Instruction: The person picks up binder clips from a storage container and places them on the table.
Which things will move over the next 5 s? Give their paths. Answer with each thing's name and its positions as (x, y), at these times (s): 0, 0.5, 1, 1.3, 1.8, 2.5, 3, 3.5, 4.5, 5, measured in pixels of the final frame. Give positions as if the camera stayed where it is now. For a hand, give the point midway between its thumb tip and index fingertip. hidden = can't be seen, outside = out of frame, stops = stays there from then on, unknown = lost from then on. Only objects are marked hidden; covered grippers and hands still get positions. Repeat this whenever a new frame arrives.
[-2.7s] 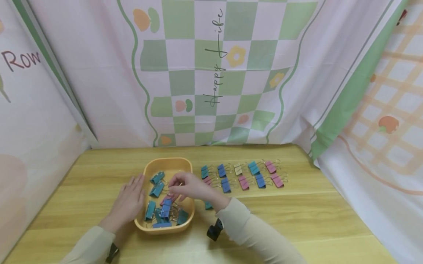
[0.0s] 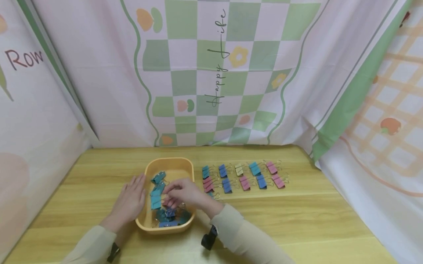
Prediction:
teal binder clip: (156, 199) (175, 188) (202, 185) (214, 186) (228, 191) (231, 201) stops
right hand: (174, 195) (194, 182) (220, 179) (232, 181) (246, 186) (247, 194) (246, 194) (248, 186) (208, 172) (191, 179)

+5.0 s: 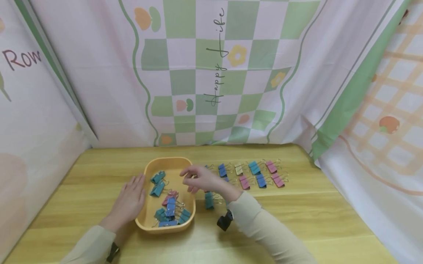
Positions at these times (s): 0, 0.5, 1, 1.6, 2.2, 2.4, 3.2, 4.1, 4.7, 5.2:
teal binder clip: (158, 188) (158, 188) (158, 188) (157, 190) (157, 191) (157, 189) (168, 178) (193, 177) (218, 177) (238, 184)
right hand: (190, 179) (178, 180) (171, 182) (168, 185) (169, 185) (170, 183) (186, 176) (213, 175) (241, 176) (260, 182)

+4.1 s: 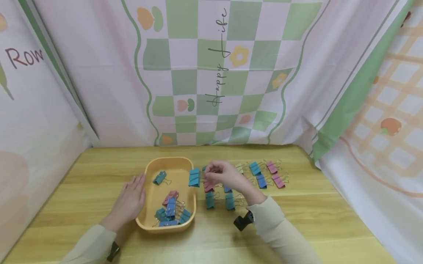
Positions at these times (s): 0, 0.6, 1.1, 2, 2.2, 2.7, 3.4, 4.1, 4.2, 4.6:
teal binder clip: (194, 177) (219, 177) (239, 185) (251, 199) stops
right hand: (214, 175) (241, 176) (260, 183) (271, 195) (271, 196) (269, 189) (254, 171) (221, 167) (219, 168) (198, 176)

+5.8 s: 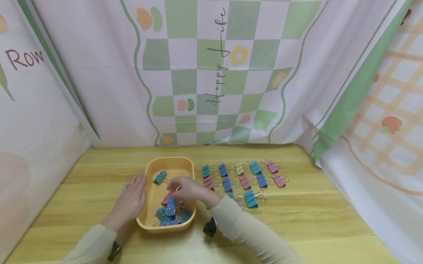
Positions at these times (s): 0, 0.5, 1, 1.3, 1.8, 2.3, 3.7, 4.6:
pink binder clip: (167, 199) (165, 201) (167, 193) (170, 185) (183, 179) (202, 174) (259, 180) (273, 195)
right hand: (178, 193) (177, 192) (179, 184) (183, 178) (198, 170) (219, 168) (282, 177) (294, 189)

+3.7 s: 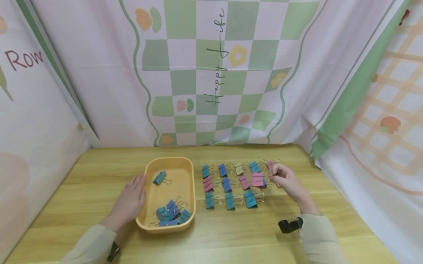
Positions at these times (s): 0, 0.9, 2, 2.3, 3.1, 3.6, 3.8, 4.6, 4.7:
pink binder clip: (258, 180) (273, 195) stops
right hand: (281, 177) (293, 189) (289, 173) (279, 163) (229, 160) (206, 173) (200, 176) (184, 193) (183, 193)

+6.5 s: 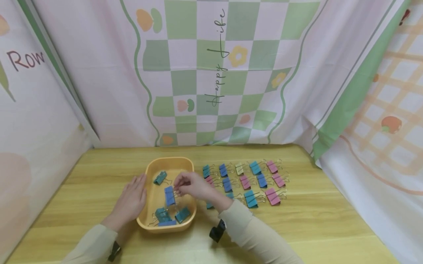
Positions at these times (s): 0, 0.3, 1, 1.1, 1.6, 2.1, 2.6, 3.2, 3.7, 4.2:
blue binder clip: (170, 196) (175, 190) (201, 175) (206, 174) (225, 171) (247, 169) (270, 172) (289, 182) (290, 190) (291, 194)
right hand: (185, 188) (192, 183) (219, 167) (225, 165) (245, 162) (268, 162) (292, 167) (309, 174) (310, 181) (307, 181)

